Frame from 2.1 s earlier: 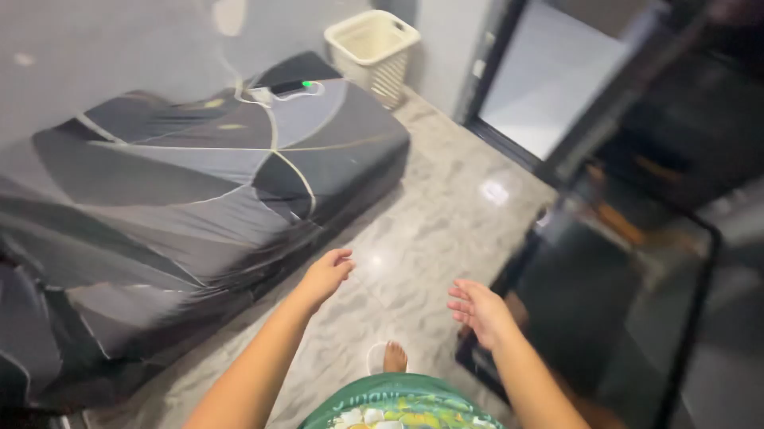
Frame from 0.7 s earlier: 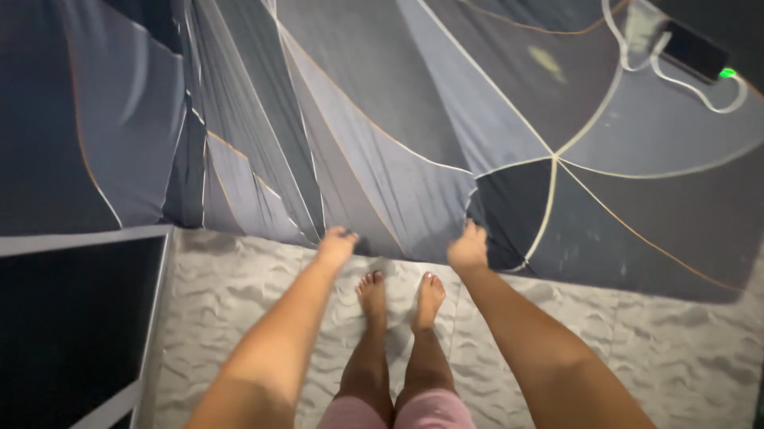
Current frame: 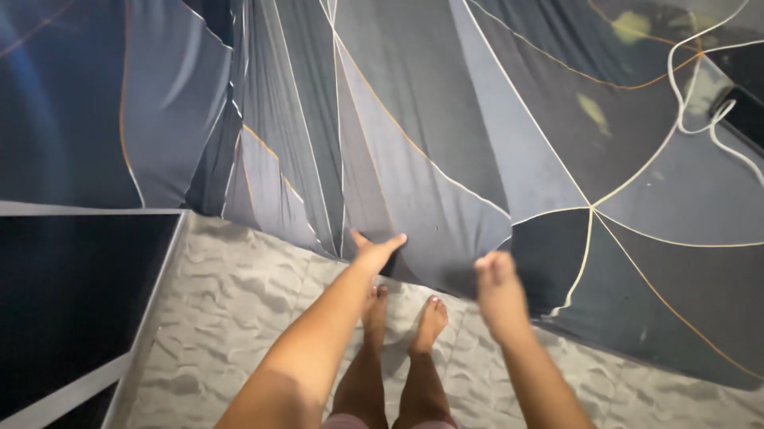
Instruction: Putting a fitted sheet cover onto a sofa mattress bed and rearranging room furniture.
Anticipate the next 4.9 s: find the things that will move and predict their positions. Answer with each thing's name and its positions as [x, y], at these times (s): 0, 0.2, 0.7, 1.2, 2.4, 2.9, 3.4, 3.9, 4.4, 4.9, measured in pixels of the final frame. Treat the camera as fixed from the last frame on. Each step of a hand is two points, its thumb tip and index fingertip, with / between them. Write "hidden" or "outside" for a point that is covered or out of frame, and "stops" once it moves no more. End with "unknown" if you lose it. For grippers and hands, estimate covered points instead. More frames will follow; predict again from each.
gray geometric-patterned sofa cover: [412, 155] [439, 166] [472, 153] [418, 132] [321, 3] [376, 21] outside outside outside outside
left hand: [403, 236]/[353, 233] [427, 213]/[422, 225] [519, 108]/[522, 125] [423, 234]/[387, 156] outside [164, 19]/[156, 9] outside outside outside outside
right hand: [480, 262]/[486, 264] [617, 221]/[614, 222] [568, 243]/[621, 174] [476, 175]/[471, 158] [448, 90]/[463, 94] [258, 0]/outside outside outside outside outside

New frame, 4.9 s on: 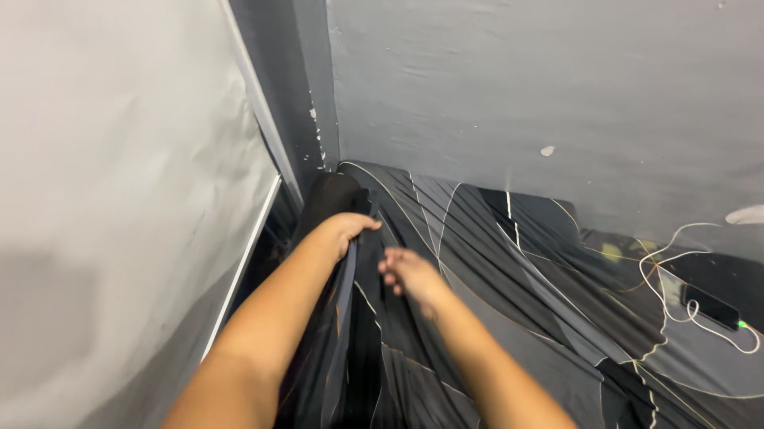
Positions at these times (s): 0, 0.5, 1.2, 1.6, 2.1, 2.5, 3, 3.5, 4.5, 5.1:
gray geometric-patterned sofa cover: [483, 304] [483, 305] [481, 300] [470, 303] [474, 329] [484, 340] [482, 353] [490, 349] [505, 407] outside
left hand: [381, 219]/[376, 235] [383, 230]/[385, 238] [298, 231]/[283, 251] [287, 286]/[282, 281] [257, 349]/[249, 353] [249, 413]/[239, 406] outside/[281, 414] outside outside outside
right hand: [390, 260]/[385, 253] [366, 301]/[386, 287] [343, 292]/[341, 276] [344, 303]/[350, 298] [327, 346]/[338, 343] [319, 403]/[326, 383] [302, 423]/[302, 418] outside [377, 417]/[375, 418] outside

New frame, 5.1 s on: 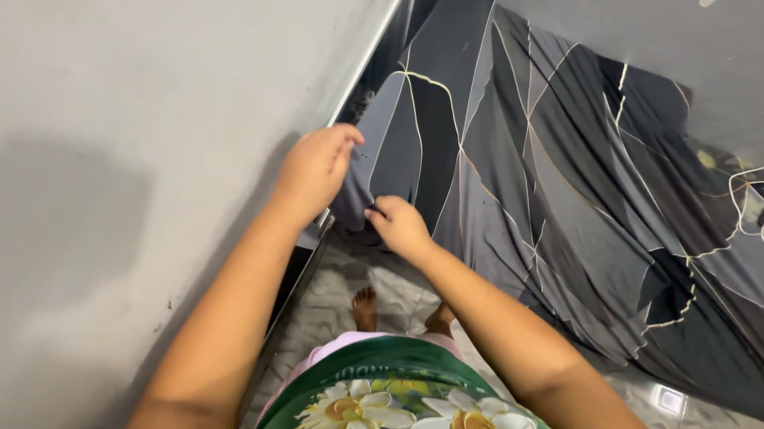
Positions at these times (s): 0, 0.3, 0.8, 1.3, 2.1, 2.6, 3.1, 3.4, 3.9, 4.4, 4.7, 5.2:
gray geometric-patterned sofa cover: [561, 197] [565, 175] [571, 178] [564, 180] [558, 184] [604, 175] [591, 177] [588, 192] [589, 206] [594, 178] [606, 172] [591, 177]
left hand: [349, 143]/[357, 139] [358, 167]/[341, 155] [400, 193]/[398, 165] [425, 240]/[434, 226] [512, 240]/[522, 217] [574, 242]/[567, 243] [595, 190]/[591, 198] [562, 218]/[558, 226] [588, 262]/[561, 257] [579, 242]/[558, 234] [595, 212]/[578, 207] [571, 198]/[574, 175]
right hand: [367, 213]/[380, 215] [343, 218]/[366, 227] [434, 216]/[441, 207] [478, 250]/[489, 244] [574, 255]/[575, 256] [637, 210]/[634, 209] [579, 292]/[580, 288] [546, 326]/[548, 323] [572, 316]/[593, 316] [598, 271]/[613, 257] [606, 235]/[610, 231] [608, 227]/[642, 212]

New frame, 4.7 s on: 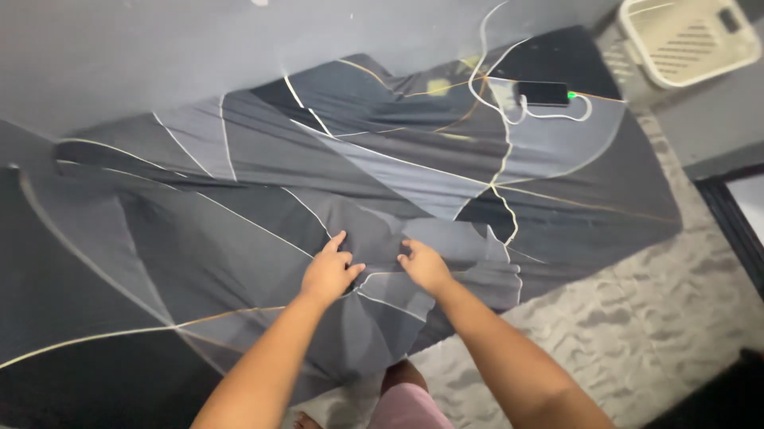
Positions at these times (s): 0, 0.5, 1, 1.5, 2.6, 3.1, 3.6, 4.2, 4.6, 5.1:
gray geometric-patterned sofa cover: [346, 209] [357, 197] [362, 203] [361, 170] [365, 181] [370, 180] stops
left hand: [361, 267]/[346, 272] [352, 240]/[338, 214] [346, 214]/[340, 210] [341, 147]/[334, 141] [340, 164]/[328, 166] [346, 156]/[325, 162] [350, 163]/[325, 162] [362, 169]/[346, 146] [362, 173]/[348, 146] [364, 172]/[353, 151]
right hand: [401, 259]/[406, 245] [412, 224]/[427, 186] [406, 219]/[417, 206] [406, 117]/[409, 116] [374, 161]/[383, 143] [378, 154]/[391, 140] [391, 137]/[387, 134] [393, 153]/[392, 147] [394, 143]/[399, 139] [378, 140]/[382, 129]

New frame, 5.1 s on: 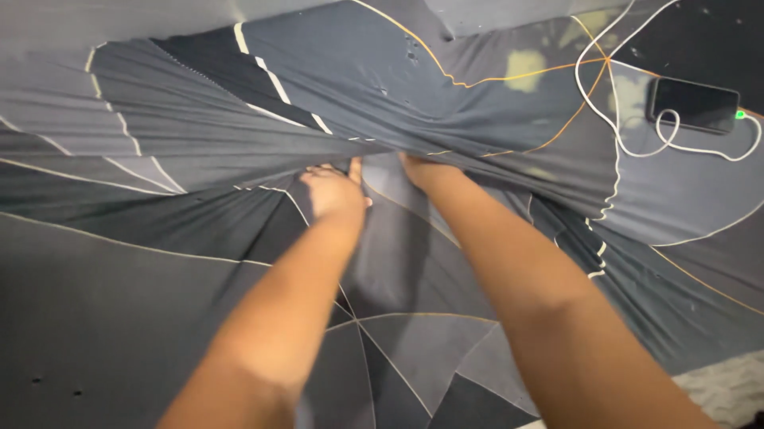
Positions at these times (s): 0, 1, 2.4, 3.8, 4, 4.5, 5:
gray geometric-patterned sofa cover: [382, 209] [381, 192] [393, 192] [394, 183] [387, 184] [386, 193] [381, 195]
left hand: [371, 201]/[358, 159] [312, 147]/[204, 53] [443, 133]/[458, 105] [400, 125]/[419, 70] [403, 126]/[421, 71] [402, 127]/[420, 74] [408, 125]/[423, 68]
right hand: [400, 145]/[409, 122] outside [441, 105]/[442, 96] [437, 153]/[443, 115] [425, 172]/[440, 137] [432, 136]/[435, 132] [427, 157]/[434, 143]

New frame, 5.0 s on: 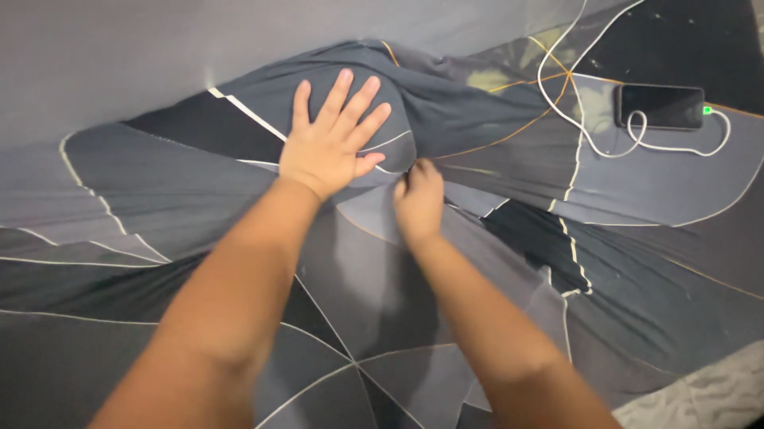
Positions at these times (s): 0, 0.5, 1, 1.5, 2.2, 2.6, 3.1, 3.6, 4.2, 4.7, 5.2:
gray geometric-patterned sofa cover: [364, 226] [376, 223] [374, 241] [365, 247] [307, 268] [301, 256] [258, 314] [239, 304] [233, 304] [267, 333] [337, 316]
left hand: [380, 159]/[385, 107] [381, 228]/[366, 189] [382, 208]/[372, 190] [367, 253]/[351, 213] [173, 295]/[110, 277] [179, 280]/[136, 274] [132, 354]/[94, 331] [109, 307]/[72, 297] [101, 291]/[97, 283] [247, 412]/[216, 375] outside/[305, 422]
right hand: [405, 182]/[410, 169] [399, 202]/[398, 180] [384, 196]/[405, 175] [389, 198]/[400, 181] [224, 270]/[242, 231] [211, 262]/[239, 228] [218, 260]/[244, 235] [100, 317]/[93, 289] [129, 337]/[91, 319] outside/[294, 399] [357, 415]/[356, 408]

